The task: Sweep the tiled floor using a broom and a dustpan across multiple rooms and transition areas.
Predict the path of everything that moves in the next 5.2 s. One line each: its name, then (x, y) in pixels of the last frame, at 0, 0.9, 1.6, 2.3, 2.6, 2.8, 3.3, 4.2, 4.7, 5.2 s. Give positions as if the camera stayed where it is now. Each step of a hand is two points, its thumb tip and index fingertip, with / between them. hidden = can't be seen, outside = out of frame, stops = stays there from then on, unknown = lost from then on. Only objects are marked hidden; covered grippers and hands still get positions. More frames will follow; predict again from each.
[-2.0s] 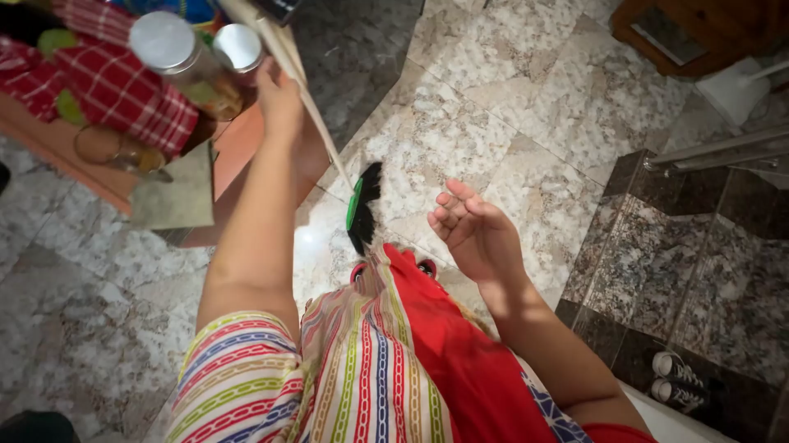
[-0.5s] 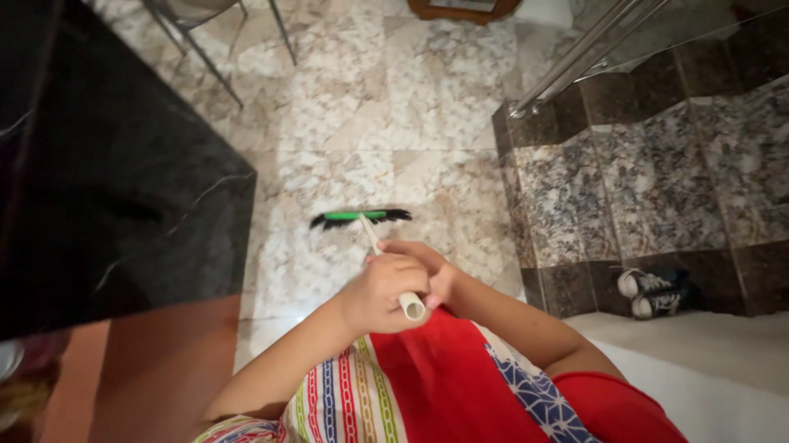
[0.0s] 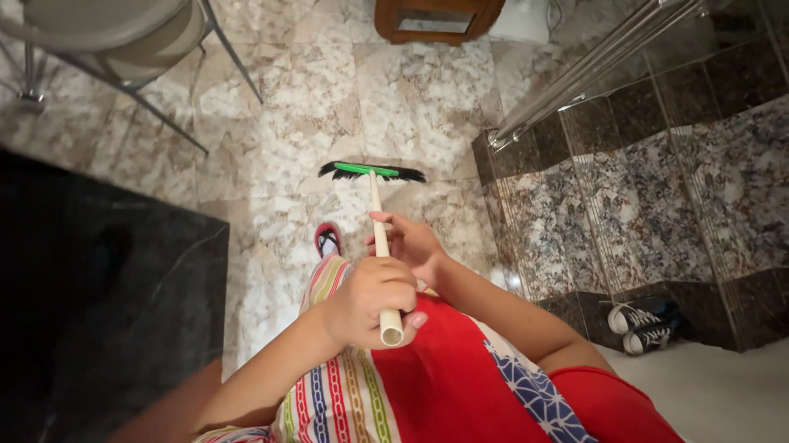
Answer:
green broom with black bristles and white handle: (376, 203) outside (448, 43) (600, 158) (518, 53) (474, 22) outside outside outside outside
left hand: (421, 316)/(395, 311) outside (550, 57)/(542, 41) (736, 235)/(723, 206) (620, 94)/(614, 84) (571, 5)/(574, 1) outside outside outside outside
right hand: (385, 219)/(369, 216) (382, 4)/(370, 4) (452, 93)/(443, 97) (564, 172)/(562, 175) (495, 91)/(495, 94) (477, 34)/(478, 38) outside outside outside outside

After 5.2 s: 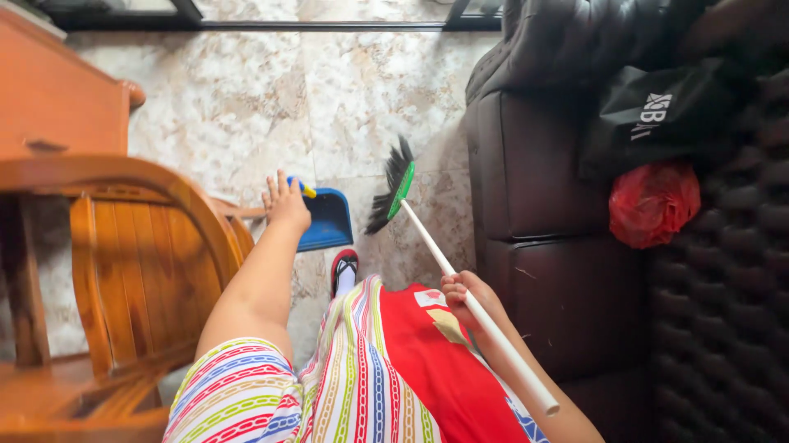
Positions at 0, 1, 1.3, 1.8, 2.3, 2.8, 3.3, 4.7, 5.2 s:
green broom with black bristles and white handle: (430, 244) (441, 270) (455, 345) outside outside outside outside outside outside
blue dustpan with yellow and blue handle: (323, 219) (333, 211) (372, 213) (405, 277) (375, 316) (400, 307) (422, 349) (434, 367) (437, 334)
left hand: (297, 209)/(294, 178) (317, 197)/(301, 188) (344, 226)/(335, 213) (405, 300)/(400, 284) (374, 319)/(365, 317) (377, 327)/(373, 320) (396, 355)/(387, 353) (390, 399)/(400, 395) (385, 382)/(383, 380)
right hand: (455, 276)/(449, 276) (449, 308)/(440, 313) (444, 393)/(443, 377) outside outside outside outside outside outside

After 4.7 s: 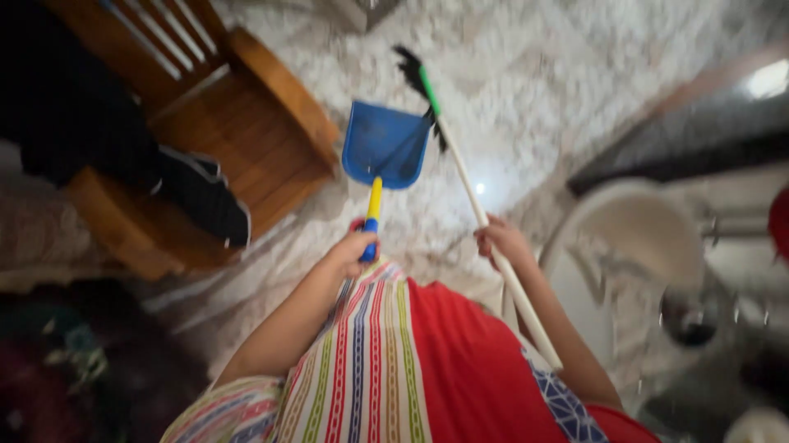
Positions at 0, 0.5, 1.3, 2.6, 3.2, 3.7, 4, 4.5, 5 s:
green broom with black bristles and white handle: (466, 182) (446, 176) (519, 59) outside outside outside outside outside outside
blue dustpan with yellow and blue handle: (385, 148) (354, 150) (443, 95) outside outside outside outside outside outside
left hand: (377, 237)/(372, 226) (372, 237)/(371, 238) (479, 168)/(480, 172) outside outside outside outside outside outside
right hand: (482, 232)/(485, 213) (483, 229)/(475, 210) (572, 99)/(558, 91) outside outside outside outside outside outside

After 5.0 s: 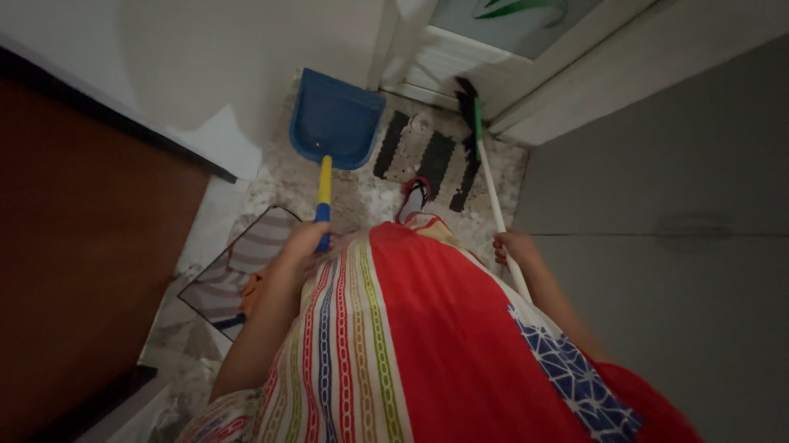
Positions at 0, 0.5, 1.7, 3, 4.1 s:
green broom with black bristles and white handle: (491, 187) (444, 170) (328, 211) (345, 357) (329, 227)
blue dustpan with yellow and blue handle: (335, 122) (311, 154) (284, 356) outside (232, 398)
left hand: (330, 227)/(331, 230) (334, 264)/(335, 267) (381, 412)/(382, 409) outside (339, 409)/(341, 405)
right hand: (497, 234)/(494, 232) (478, 216)/(475, 214) (394, 219)/(380, 204) (414, 322)/(391, 318) (402, 206)/(416, 213)

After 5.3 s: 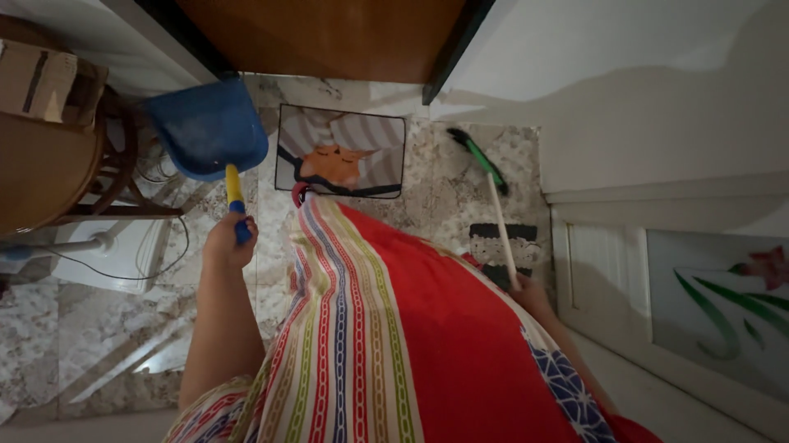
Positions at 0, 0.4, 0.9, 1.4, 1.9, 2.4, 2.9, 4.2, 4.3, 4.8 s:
green broom with black bristles and white handle: (501, 221) (486, 210) (401, 256) (369, 325) (485, 410) (354, 390) (298, 346) (197, 215) (196, 205) (190, 305)
blue dustpan with yellow and blue handle: (212, 130) (242, 130) (281, 159) (304, 198) (366, 262) (344, 293) (257, 265) (182, 268) (176, 271) (159, 280)
left hand: (240, 213)/(244, 214) (264, 222)/(266, 222) (267, 247)/(270, 249) (237, 270)/(236, 272) (275, 300)/(273, 302) (260, 325)/(263, 320) (201, 298)/(199, 299) (133, 313)/(139, 319) (128, 321)/(132, 328) (113, 346)/(114, 353)
right hand: (512, 293)/(519, 274) (496, 277)/(497, 270) (476, 324)/(475, 323) (357, 418)/(371, 405) (440, 442)/(458, 442) outside (263, 406)/(289, 386) (208, 272)/(217, 244) (221, 267)/(223, 241) (201, 380)/(210, 352)

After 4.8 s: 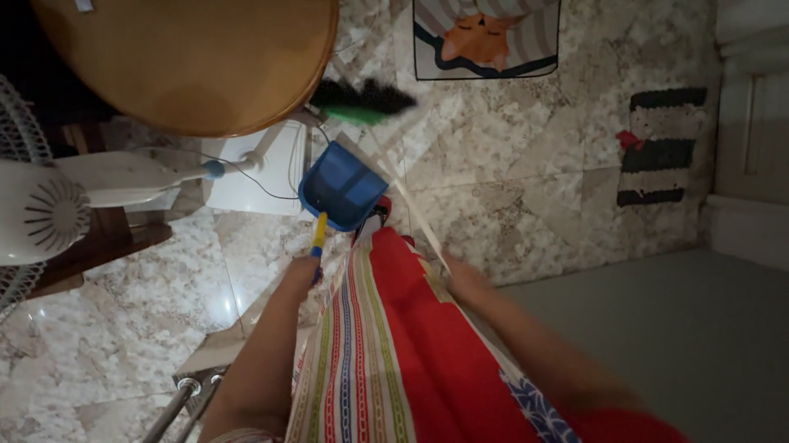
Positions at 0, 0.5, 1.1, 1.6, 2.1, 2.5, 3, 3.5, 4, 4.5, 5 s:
green broom with black bristles and white handle: (409, 201) (380, 149) (562, 202) (407, 277) (497, 287) (416, 300) (536, 296) (433, 316) (378, 287) (334, 246) (347, 272)
blue dustpan with yellow and blue handle: (341, 188) (334, 195) (347, 194) (361, 192) (361, 196) (365, 200) (367, 203) (362, 205) (326, 234) (277, 252) (246, 253)
left hand: (318, 258)/(320, 265) (312, 262)/(315, 271) (314, 246)/(310, 263) (322, 234)/(317, 241) (318, 230)/(308, 237) (319, 232)/(310, 235) (307, 228)/(297, 232) (307, 240)/(303, 245) (278, 273)/(267, 276) (228, 301)/(213, 312) (194, 296)/(195, 302)
right hand: (448, 272)/(442, 245) (439, 218)/(430, 197) (560, 288)/(572, 271) (405, 375)/(416, 353) (458, 352)/(477, 337) (407, 421)/(422, 393) (507, 328)/(521, 323) (398, 406)/(414, 386) (368, 375)/(382, 349) (329, 337)/(335, 313) (321, 355)/(340, 334)

